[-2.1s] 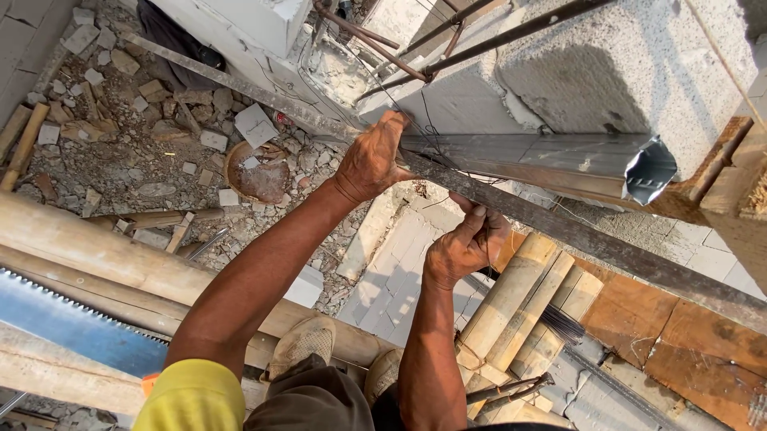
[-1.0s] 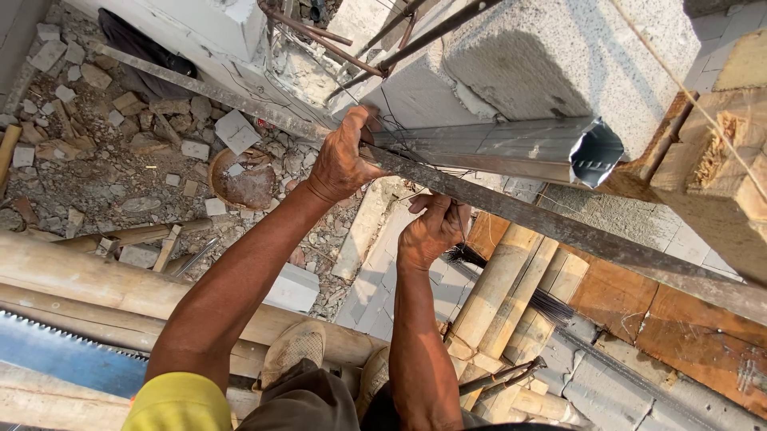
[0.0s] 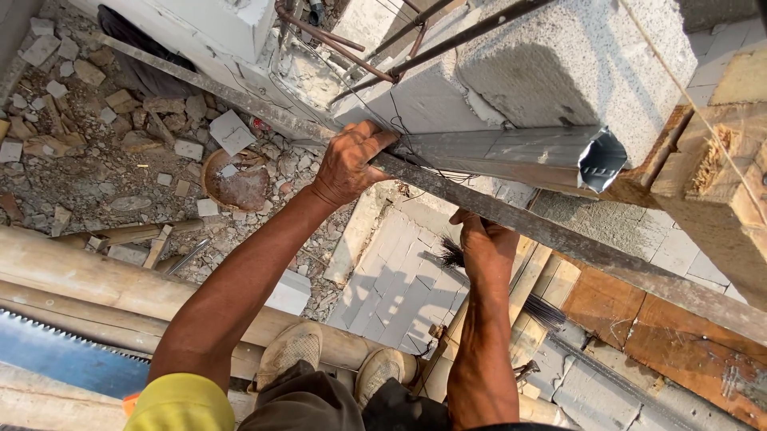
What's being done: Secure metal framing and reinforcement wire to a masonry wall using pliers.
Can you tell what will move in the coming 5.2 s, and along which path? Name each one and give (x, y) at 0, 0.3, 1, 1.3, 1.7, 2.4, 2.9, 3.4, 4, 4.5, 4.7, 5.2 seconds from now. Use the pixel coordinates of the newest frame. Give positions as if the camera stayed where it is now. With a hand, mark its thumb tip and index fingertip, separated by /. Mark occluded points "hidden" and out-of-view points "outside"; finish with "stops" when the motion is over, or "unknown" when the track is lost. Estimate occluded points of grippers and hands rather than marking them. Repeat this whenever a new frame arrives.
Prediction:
thin black tie wire: (422, 165) (421, 165) (418, 162) (414, 164) (412, 163) (412, 161) (412, 160) (404, 151) (399, 150) (400, 141) (395, 140) (381, 143)
left hand: (397, 180)/(394, 134) (392, 179)/(391, 134) (392, 176)/(392, 132) (392, 180)/(388, 135) (392, 177)/(387, 134) (388, 180)/(391, 138) (393, 184)/(375, 165) (390, 179)/(391, 139) (389, 172)/(390, 138) (396, 150)/(382, 119) (396, 134)/(395, 128) (370, 100)/(371, 116)
right hand: (464, 213)/(455, 220) (459, 203)/(446, 213) (449, 203)/(442, 203) (438, 190)/(425, 206) (412, 186)/(404, 197) (419, 201)/(418, 190) (439, 193)/(433, 184) (420, 187)/(414, 185) (389, 175)/(381, 181) (402, 172)/(389, 173) (400, 171)/(389, 175) (402, 169)/(386, 184)

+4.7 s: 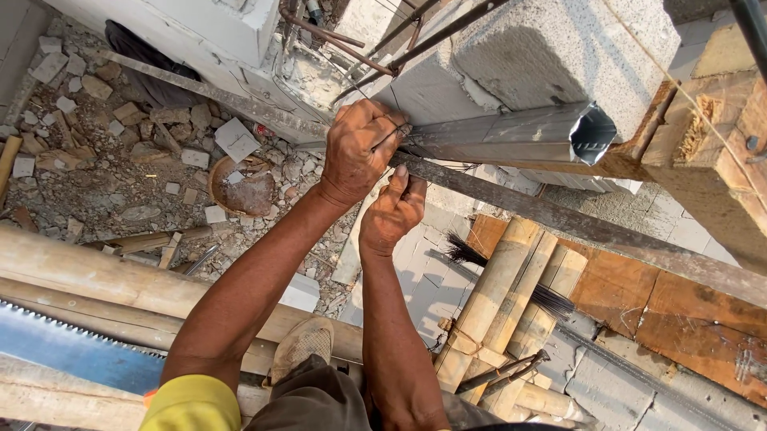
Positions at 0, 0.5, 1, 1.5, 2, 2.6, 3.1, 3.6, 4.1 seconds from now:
long rusty metal bar: (431, 172) (424, 169) (433, 168) (439, 172) (439, 171) (440, 173) (441, 177) (438, 181) (444, 184)
thin black tie wire: (395, 140) (382, 143) (393, 150) (399, 153) (396, 163) stops
left hand: (396, 134)/(395, 128) (370, 103)/(372, 118) (384, 162)/(386, 150) (384, 168)/(391, 158) (388, 176)/(392, 157) (392, 174)/(396, 157) (387, 169)/(396, 160) (390, 176)/(399, 159) (396, 177)/(397, 158)
right hand: (402, 170)/(390, 174) (403, 168)/(389, 182) (402, 163)/(392, 168) (400, 167)/(395, 176) (396, 177)/(392, 175) (394, 178)/(384, 172) (402, 177)/(389, 182) (394, 188)/(392, 186) (390, 190)/(391, 189)

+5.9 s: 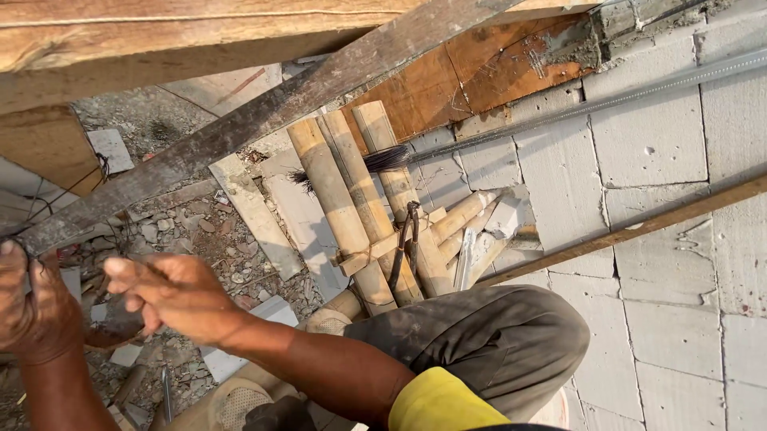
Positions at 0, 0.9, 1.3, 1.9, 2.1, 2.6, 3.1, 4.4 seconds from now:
long steel pincer pliers: (407, 239) (426, 246) (362, 215) (152, 278) (140, 278) (146, 266) (159, 259) (135, 278)
thin black tie wire: hidden (26, 240) (27, 236) (34, 231) (33, 231) (37, 228) (45, 229) (38, 228)
right hand: (141, 253)/(140, 270) (419, 246)/(432, 243) (345, 226)/(341, 220) (165, 298)/(150, 292) (163, 300)/(132, 294) (155, 281)/(157, 273) (180, 276)/(191, 279) (148, 295)/(133, 272)

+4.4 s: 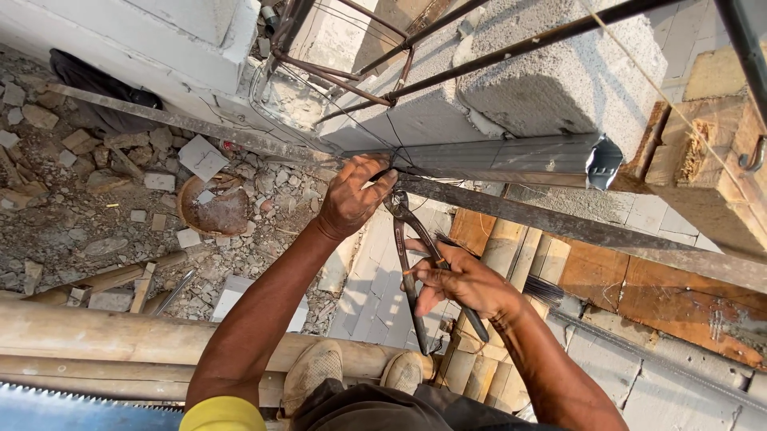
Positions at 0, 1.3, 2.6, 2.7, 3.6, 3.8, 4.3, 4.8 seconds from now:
long steel pincer pliers: (422, 254) (397, 258) (390, 263) (392, 263) (384, 268) (394, 261) (392, 273) (385, 274)
left hand: (389, 183)/(395, 173) (377, 188)/(407, 180) (372, 186)/(405, 183) (371, 185)/(404, 181) (372, 189)/(405, 184) stops
right hand: (423, 272)/(406, 243) (389, 270)/(386, 250) (381, 291)/(363, 270) (377, 291)/(368, 272) (367, 290)/(391, 269) (383, 290)/(401, 272) (409, 278)/(372, 284) (399, 278)/(371, 291)

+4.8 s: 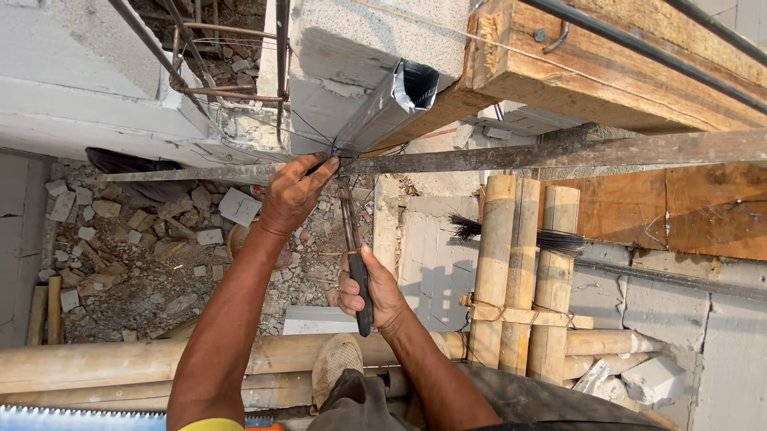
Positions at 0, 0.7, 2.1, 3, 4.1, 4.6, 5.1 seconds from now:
long steel pincer pliers: (354, 245) (359, 233) (351, 240) (357, 242) (384, 247) (370, 243) (370, 240)
left hand: (323, 171)/(337, 156) (322, 171)/(339, 156) (324, 171)/(340, 154) (372, 204)/(366, 208) (309, 158)/(325, 174) (327, 165)/(347, 182) (381, 209)/(378, 217)
right hand: (368, 246)/(345, 264) (360, 261)/(365, 252) (354, 264)/(346, 264) (348, 282)/(353, 269) (396, 273)/(393, 286) (393, 275)/(366, 286) (371, 299)/(374, 263)

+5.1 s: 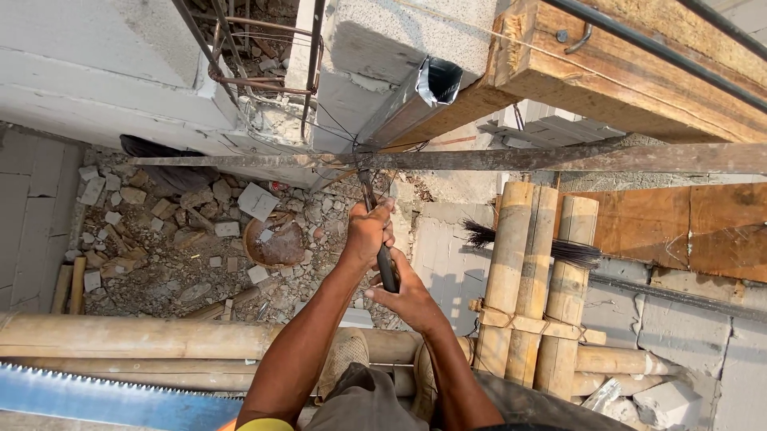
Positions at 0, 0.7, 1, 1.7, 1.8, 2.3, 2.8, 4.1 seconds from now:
long steel pincer pliers: (378, 230) (390, 218) (391, 218) (370, 231) (370, 231) (370, 219) (373, 228) (387, 228)
left hand: (391, 200)/(387, 208) (315, 147)/(329, 156) (313, 146)/(329, 155) (358, 203)/(392, 193) (383, 210)/(395, 208) (381, 202)/(384, 213) (391, 218)/(389, 221) (355, 176)/(357, 178)
right hand: (373, 286)/(379, 253) (396, 254)/(403, 250) (397, 255)/(405, 253) (378, 260)/(361, 265) (380, 260)/(360, 267) (376, 268)/(385, 251) (366, 273)/(368, 268) (396, 268)/(388, 247)

